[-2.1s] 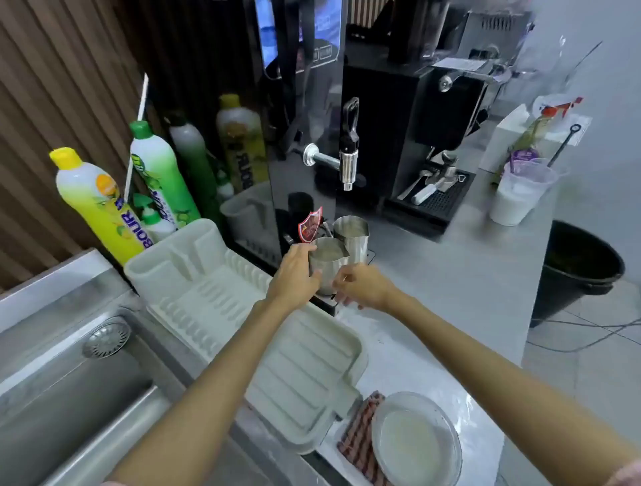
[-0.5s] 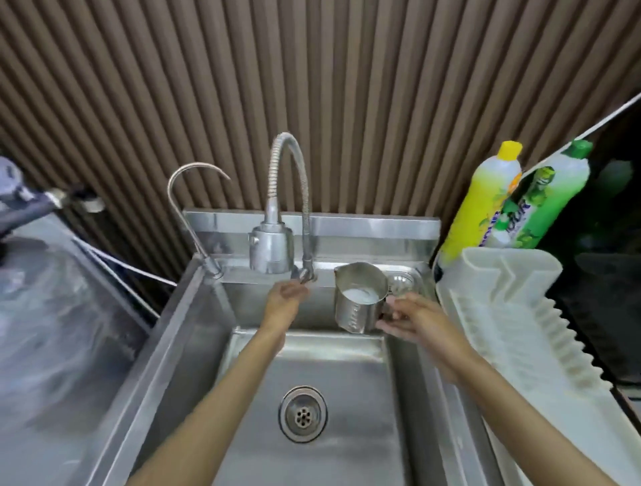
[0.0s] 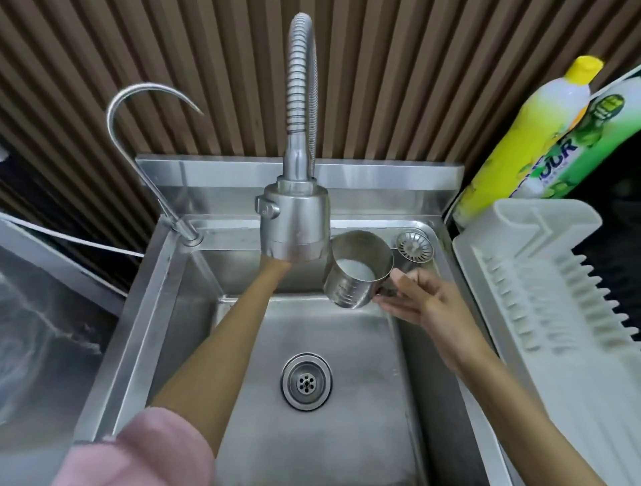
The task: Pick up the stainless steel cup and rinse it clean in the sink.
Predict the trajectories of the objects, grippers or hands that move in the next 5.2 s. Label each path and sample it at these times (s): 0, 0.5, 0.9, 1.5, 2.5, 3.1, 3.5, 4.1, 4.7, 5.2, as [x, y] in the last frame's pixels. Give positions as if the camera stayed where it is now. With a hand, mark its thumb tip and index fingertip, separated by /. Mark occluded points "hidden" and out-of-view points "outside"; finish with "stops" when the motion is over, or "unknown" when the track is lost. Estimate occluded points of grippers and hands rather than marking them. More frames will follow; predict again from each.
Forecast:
stainless steel cup with handle: [357, 269] [326, 287] [300, 340] [308, 343] [293, 298] [298, 306] [312, 298] [306, 306] [312, 311] [310, 340]
metal faucet lever: [291, 243] [275, 239] stops
right hand: [390, 273]/[403, 292] [357, 288]/[365, 306] [333, 310]/[337, 326] [339, 293]/[345, 313] [329, 299]/[343, 312] [332, 315]/[343, 327] [353, 289]/[361, 305] [339, 298]/[344, 306] [343, 292]/[354, 312] [341, 294]/[346, 309]

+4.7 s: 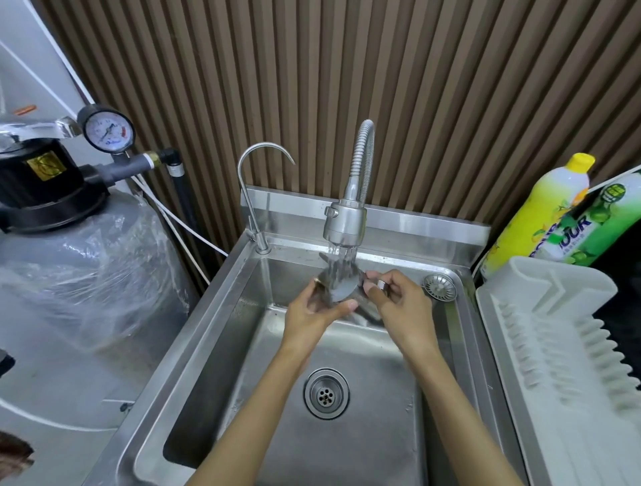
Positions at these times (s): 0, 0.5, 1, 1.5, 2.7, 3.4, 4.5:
stainless steel cup with handle: [345, 292] [340, 313] [329, 280] [338, 291] [327, 272] [339, 271] [341, 273]
left hand: [358, 310]/[342, 282] [352, 291]/[329, 297] [344, 292]/[318, 257] [336, 329]/[324, 323] [356, 296]/[318, 255] [350, 296]/[316, 239] [361, 307]/[337, 261]
right hand: [367, 281]/[373, 293] [367, 284]/[368, 294] [354, 285]/[360, 292] [341, 319]/[329, 307] [354, 277]/[356, 284] [359, 291]/[361, 299] [366, 288]/[367, 294]

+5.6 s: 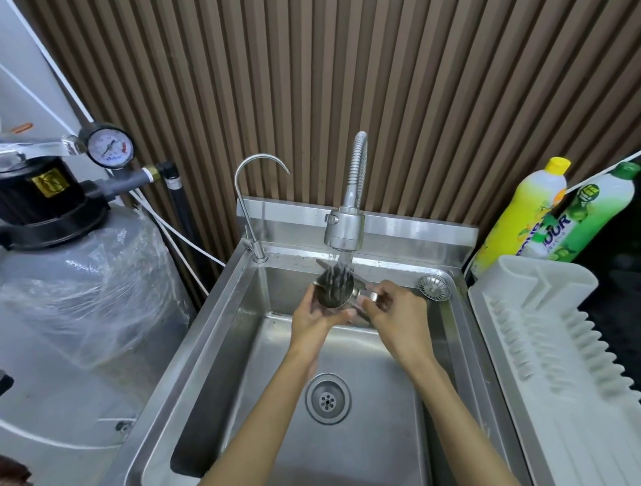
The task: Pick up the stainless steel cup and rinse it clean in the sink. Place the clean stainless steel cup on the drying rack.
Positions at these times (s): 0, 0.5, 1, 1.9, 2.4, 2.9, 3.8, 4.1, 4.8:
stainless steel cup with handle: [339, 291] [345, 322] [330, 304] [336, 289] [346, 300] [345, 313] [351, 303] [459, 313] [588, 336]
left hand: [357, 320]/[341, 286] [362, 308]/[339, 301] [359, 306]/[307, 277] [359, 314]/[335, 285] [362, 316]/[344, 299] [353, 309]/[334, 301] [365, 296]/[370, 301] [464, 340]/[446, 299] [567, 349]/[578, 307]
right hand: [360, 295]/[364, 297] [366, 294]/[372, 308] [357, 295]/[359, 305] [365, 294]/[369, 298] [363, 291]/[372, 302] [357, 294]/[367, 306] [365, 326]/[360, 302] [452, 313]/[490, 286] [585, 352]/[607, 313]

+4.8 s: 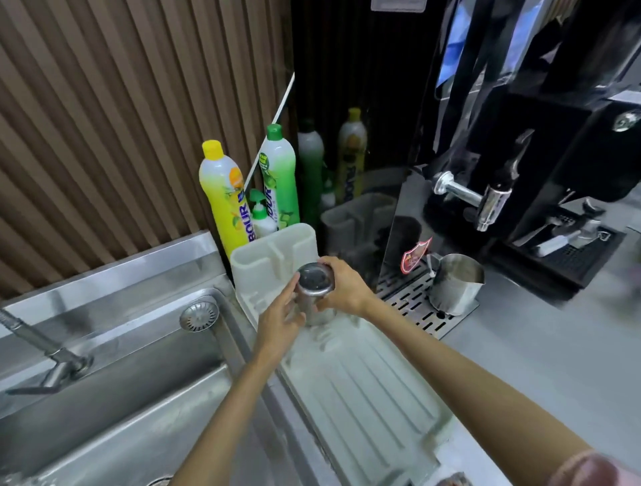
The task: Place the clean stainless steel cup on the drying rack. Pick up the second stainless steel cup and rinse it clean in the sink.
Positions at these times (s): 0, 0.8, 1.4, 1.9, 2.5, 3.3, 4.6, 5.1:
stainless steel cup with handle: [316, 291] [314, 304] stops
stainless steel cup with handle: [456, 285] [456, 285] [451, 291] [373, 307] outside outside outside outside
left hand: [303, 315]/[295, 272] [430, 278]/[456, 240] [464, 325]/[470, 312] [409, 334]/[371, 290] outside outside outside outside
right hand: [315, 309]/[319, 262] [433, 326]/[424, 318] [457, 298]/[453, 311] [417, 316]/[436, 329] outside outside outside outside

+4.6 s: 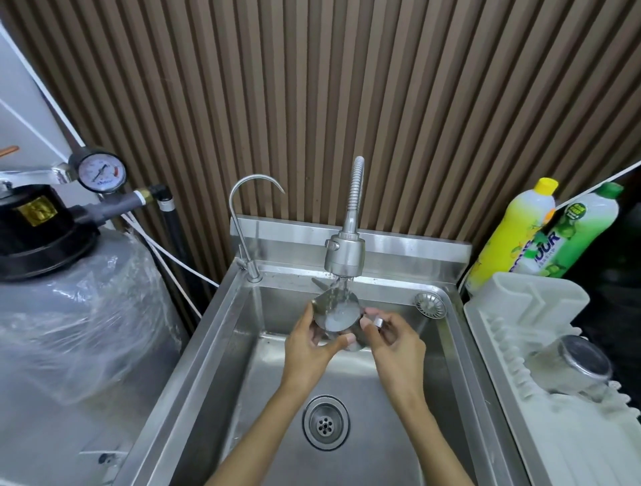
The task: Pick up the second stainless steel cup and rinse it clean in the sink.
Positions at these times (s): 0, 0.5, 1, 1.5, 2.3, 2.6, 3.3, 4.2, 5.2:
stainless steel cup with handle: [338, 315] [341, 321] [347, 332] [353, 332] [339, 305] [336, 336] [343, 302] [332, 297] [350, 335]
left hand: [358, 342]/[329, 308] [355, 341]/[319, 305] [357, 342]/[337, 324] [361, 331]/[345, 317] [356, 332]/[333, 273] [348, 339]/[323, 329] [344, 347]/[331, 321] [353, 321]/[327, 277] [366, 333]/[341, 317]
right hand: [364, 319]/[363, 314] [366, 316]/[367, 321] [365, 316]/[369, 324] [372, 311]/[377, 323] [358, 320]/[362, 329] [354, 319]/[359, 327] [349, 316]/[337, 304] [359, 302]/[368, 313] [371, 311]/[376, 324]

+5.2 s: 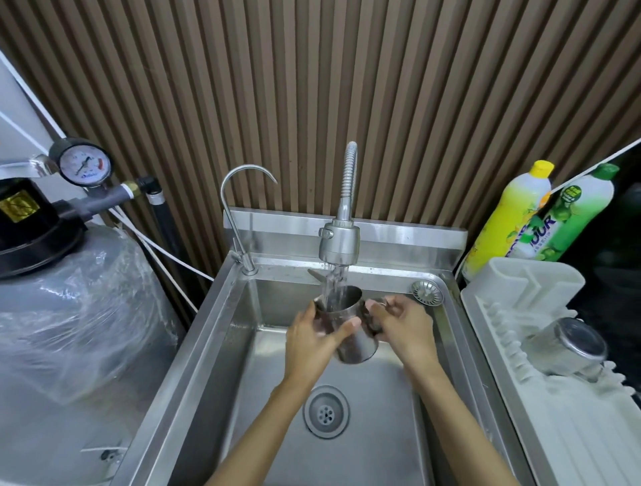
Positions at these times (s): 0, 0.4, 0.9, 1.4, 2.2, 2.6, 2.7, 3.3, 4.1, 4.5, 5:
stainless steel cup with handle: [347, 324] [330, 311] [333, 293] [330, 289] [327, 313] [333, 287] [332, 295] [329, 295] [340, 329] [339, 286] [336, 303]
left hand: [363, 322]/[338, 307] [354, 325]/[316, 276] [351, 313]/[320, 264] [348, 311]/[320, 265] [354, 310]/[323, 282] [349, 313]/[328, 257] [351, 316]/[326, 264] [347, 311]/[324, 262] [361, 311]/[339, 302] [359, 308]/[321, 255] [350, 334]/[339, 316]
right hand: [368, 300]/[373, 312] [354, 318]/[351, 323] [351, 305]/[361, 311] [354, 294]/[356, 299] [355, 297]/[353, 309] [352, 302]/[354, 308] [351, 309]/[353, 316] [349, 307]/[349, 315] [366, 303]/[370, 317] [361, 301]/[368, 313] [339, 299]/[332, 299]

